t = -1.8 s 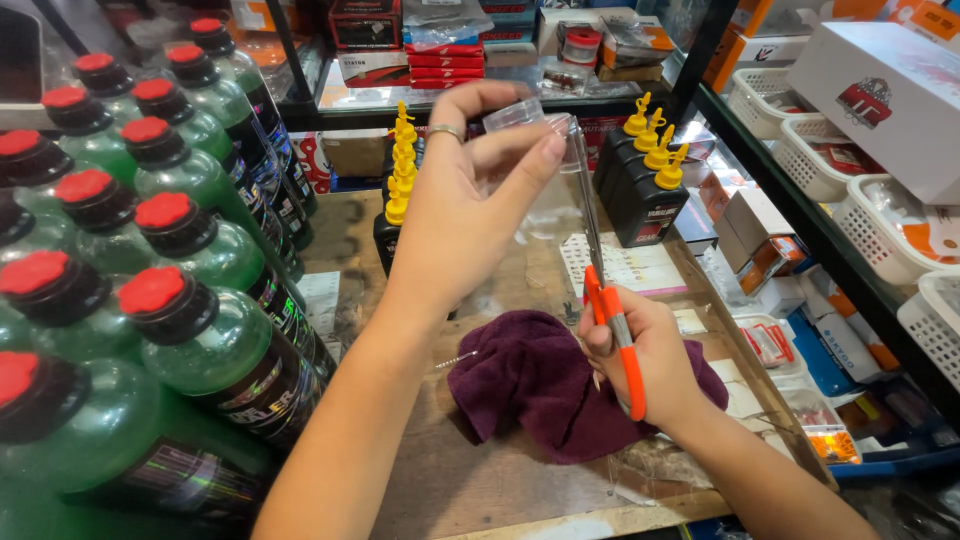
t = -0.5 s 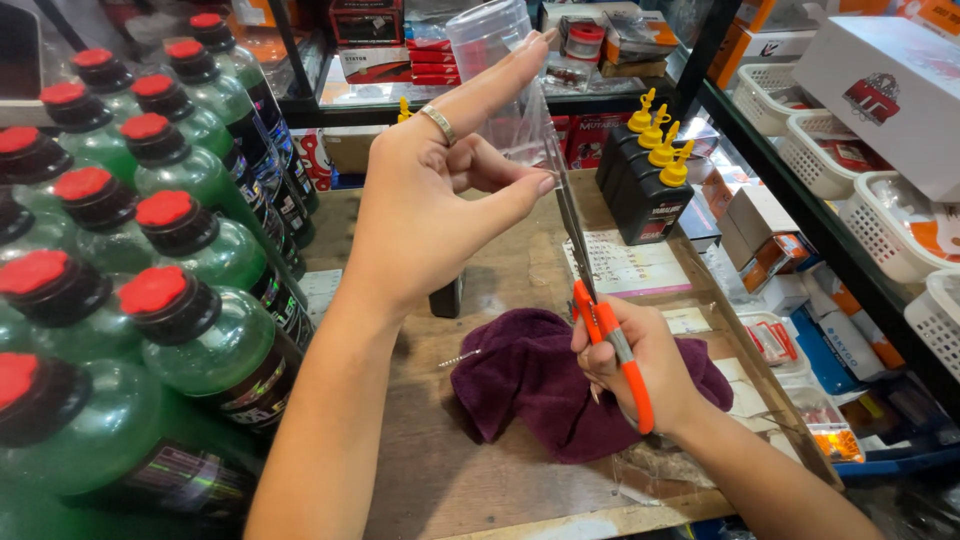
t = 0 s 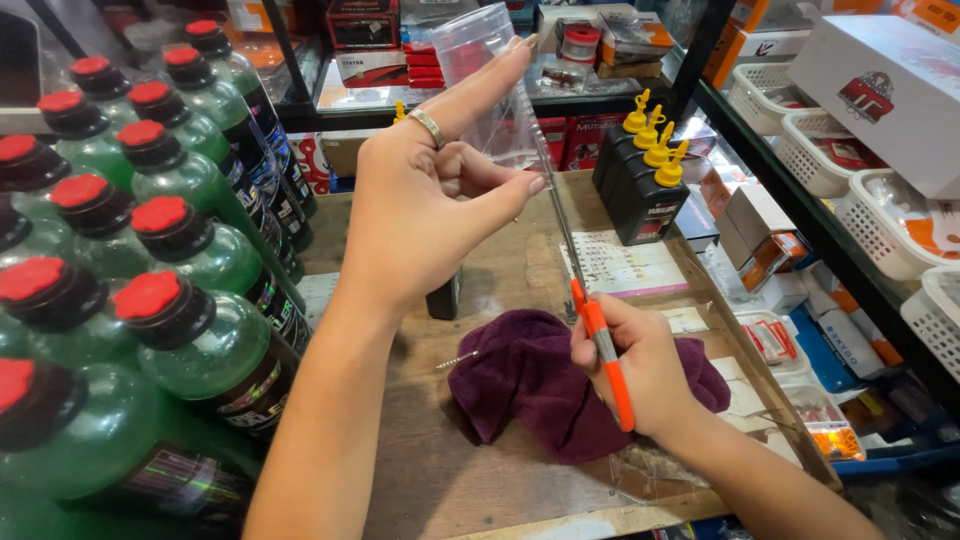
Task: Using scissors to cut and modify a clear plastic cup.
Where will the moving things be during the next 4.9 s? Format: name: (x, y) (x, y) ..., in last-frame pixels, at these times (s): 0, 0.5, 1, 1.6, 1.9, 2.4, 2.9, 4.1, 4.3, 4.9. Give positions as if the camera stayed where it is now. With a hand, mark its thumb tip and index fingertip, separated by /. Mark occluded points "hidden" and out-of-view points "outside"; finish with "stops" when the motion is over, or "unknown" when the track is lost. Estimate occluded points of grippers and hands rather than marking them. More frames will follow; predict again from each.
clear plastic cup: (489, 83) (490, 93) (487, 87) (492, 88) (498, 91) (463, 54) (463, 56) (503, 62) (497, 61) (490, 92)
left hand: (526, 191)/(525, 59) (519, 197)/(519, 61) (518, 194)/(522, 62) (523, 196)/(528, 60) (531, 202)/(537, 68) (537, 194)/(521, 46) (532, 192)/(519, 44) (547, 225)/(561, 74) (550, 225)/(553, 74) (505, 120)/(509, 78)
right hand: (570, 347)/(582, 355) (574, 350)/(578, 348) (577, 354)/(577, 353) (567, 349)/(581, 352) (568, 343)/(577, 349) (577, 347)/(582, 351) (576, 352)/(582, 356) (576, 342)/(596, 362) (575, 337)/(594, 354) (594, 359)/(582, 346)

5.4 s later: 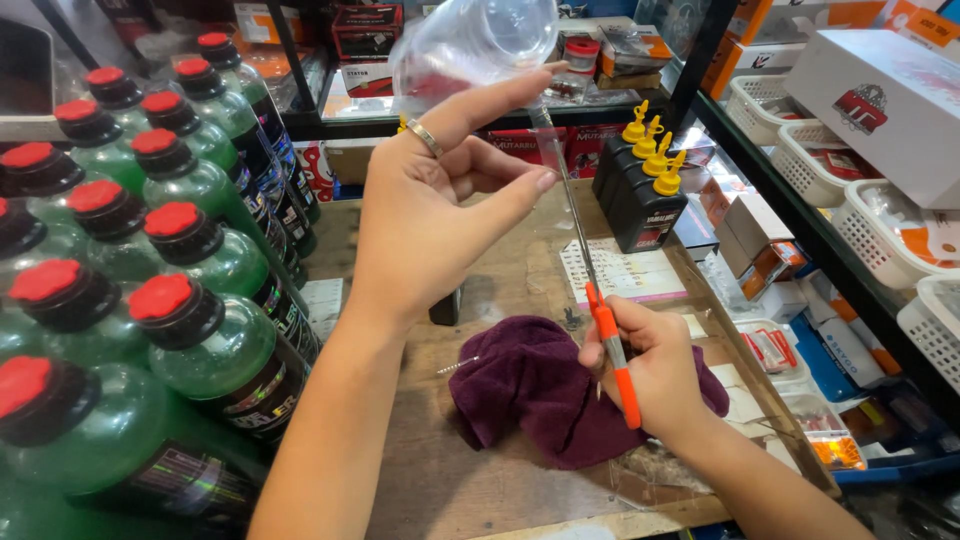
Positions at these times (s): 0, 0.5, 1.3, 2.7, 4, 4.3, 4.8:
clear plastic cup: (477, 52) (484, 79) (486, 55) (540, 63) (547, 135) (564, 143) (559, 150)
left hand: (544, 192)/(538, 81) (518, 155)/(506, 99) (537, 178)/(527, 79) (582, 225)/(581, 103) (529, 174)/(543, 134) (564, 175)/(555, 149) (558, 176)/(544, 159)

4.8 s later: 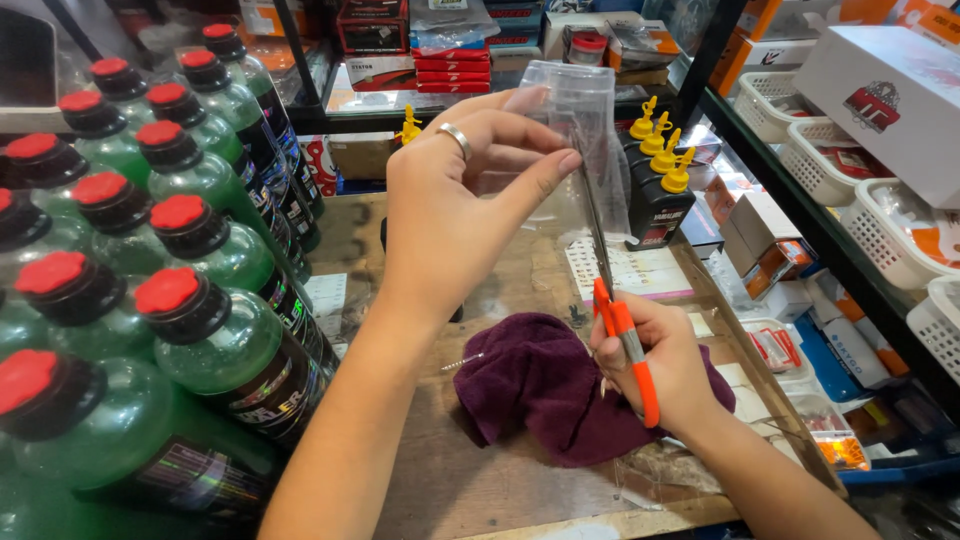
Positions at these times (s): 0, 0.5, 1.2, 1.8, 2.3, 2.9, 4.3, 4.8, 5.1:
clear plastic cup: (570, 143) (572, 157) (566, 158) (572, 165) (573, 153) (554, 145) (503, 118) (497, 114) (461, 104)
orange-handled scissors: (610, 294) (611, 293) (611, 292) (610, 304) (613, 303) (607, 305) (598, 320) (598, 327) (592, 336)
left hand: (569, 170)/(554, 152) (567, 182)/(555, 169) (562, 189)/(553, 164) (558, 183)/(547, 198) (537, 201)/(497, 186) (530, 184)/(462, 61) (504, 143)/(477, 54) (498, 140)/(465, 49) (461, 133)/(419, 43)
right hand: (596, 343)/(599, 353) (588, 335)/(604, 352) (586, 341)/(608, 352) (625, 370)/(585, 350) (649, 373)/(586, 352) (620, 365)/(585, 349) (630, 377)/(588, 374) (655, 388)/(577, 383) (655, 399)/(578, 400)

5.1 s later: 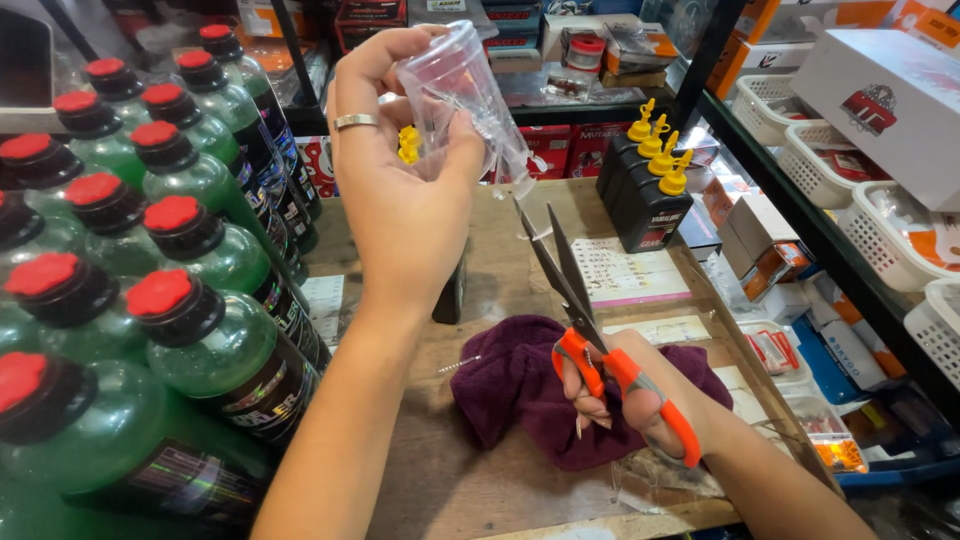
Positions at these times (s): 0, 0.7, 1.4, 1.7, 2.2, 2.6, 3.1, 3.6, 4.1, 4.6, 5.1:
clear plastic cup: (462, 102) (470, 102) (478, 107) (469, 107) (500, 114) (542, 141) (586, 193) (565, 185) (550, 180) (547, 178) (558, 188)
orange-handled scissors: (591, 336) (595, 325) (589, 329) (589, 330) (596, 328) (605, 320) (617, 316) (612, 317) (610, 321) (615, 324) (614, 329)
left hand: (461, 131)/(420, 40) (475, 129)/(433, 42) (480, 139)/(438, 48) (470, 137)/(429, 51) (501, 146)/(457, 58) (546, 168)/(518, 79) (574, 198)/(538, 122) (557, 201)/(567, 107) (541, 200)/(530, 110) (550, 187)/(517, 110) (556, 196)/(543, 118)
right hand: (655, 399)/(576, 400) (654, 382)/(577, 382) (643, 381)/(575, 388) (647, 384)/(579, 392) (665, 384)/(580, 390) (668, 376)/(580, 386) (653, 370)/(579, 360) (642, 375)/(579, 363) (658, 387)/(580, 373) (677, 386)/(571, 367) (663, 394)/(580, 377)

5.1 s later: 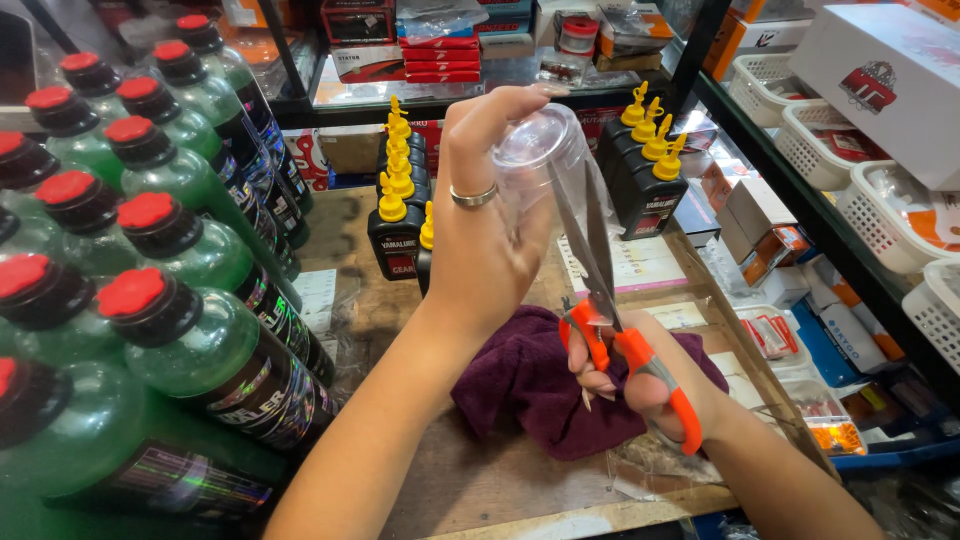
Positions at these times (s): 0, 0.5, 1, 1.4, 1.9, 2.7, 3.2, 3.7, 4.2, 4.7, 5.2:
clear plastic cup: (549, 172) (543, 166) (552, 170) (553, 172) (542, 164) (562, 180) (516, 147) (500, 137) (507, 145) (511, 152) (523, 154)
left hand: (548, 181)/(530, 97) (542, 180)/(541, 97) (552, 189)/(547, 105) (549, 176)/(552, 103) (542, 191)/(531, 95) (564, 159)/(567, 111) (516, 150)/(505, 77) (493, 157)/(482, 64) (501, 164)/(494, 68) (503, 141)/(498, 71) (510, 143)/(503, 74)
right hand: (660, 386)/(577, 367) (601, 324)/(583, 362) (596, 326)/(574, 368) (599, 324)/(585, 370) (595, 325)/(580, 368) (602, 321)/(581, 363) (603, 379)/(590, 375) (603, 394)/(599, 385) (629, 395)/(600, 376) (626, 393)/(598, 376) (616, 384)/(587, 356)

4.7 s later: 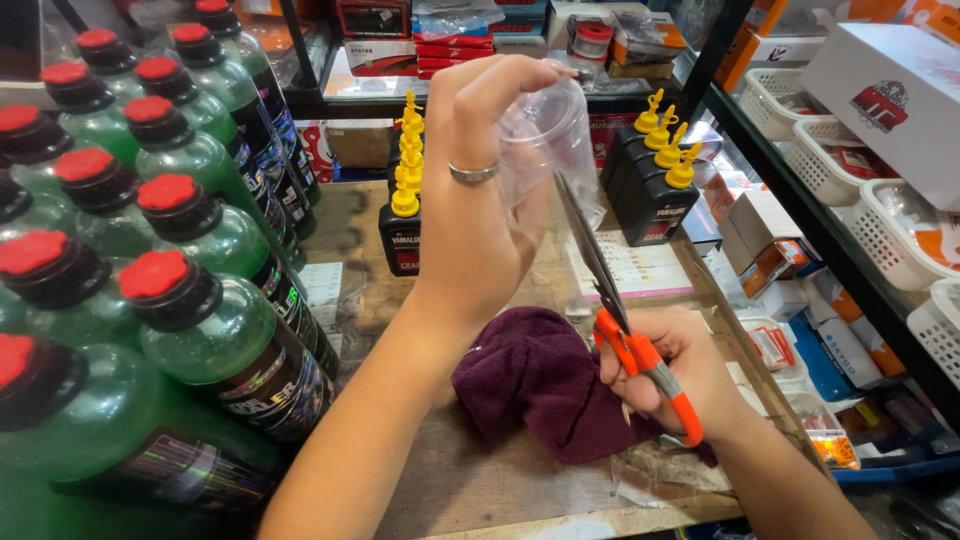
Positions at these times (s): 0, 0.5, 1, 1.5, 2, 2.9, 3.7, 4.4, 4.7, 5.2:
clear plastic cup: (549, 150) (560, 152) (557, 149) (562, 157) (558, 151) (594, 202) (558, 291) (531, 336) (515, 297) (519, 283)
orange-handled scissors: (621, 324) (626, 320) (627, 318) (631, 319) (626, 317) (704, 270) (764, 290) (749, 238) (728, 253) (679, 266)
left hand: (539, 139)/(545, 67) (546, 142)/(548, 72) (542, 147)/(552, 72) (545, 144)/(565, 77) (546, 138)/(558, 74) (560, 221)/(575, 145) (558, 314)/(565, 213) (557, 345)/(532, 268) (529, 299)/(510, 254) (524, 287)/(511, 223)
right hand: (647, 396)/(611, 378) (635, 386)/(601, 358) (632, 387)/(620, 379) (649, 387)/(626, 380) (645, 387)/(616, 373) (610, 313)/(638, 281) (657, 341)/(659, 329) (685, 287)/(665, 269) (658, 303)/(637, 277) (618, 317)/(608, 296)

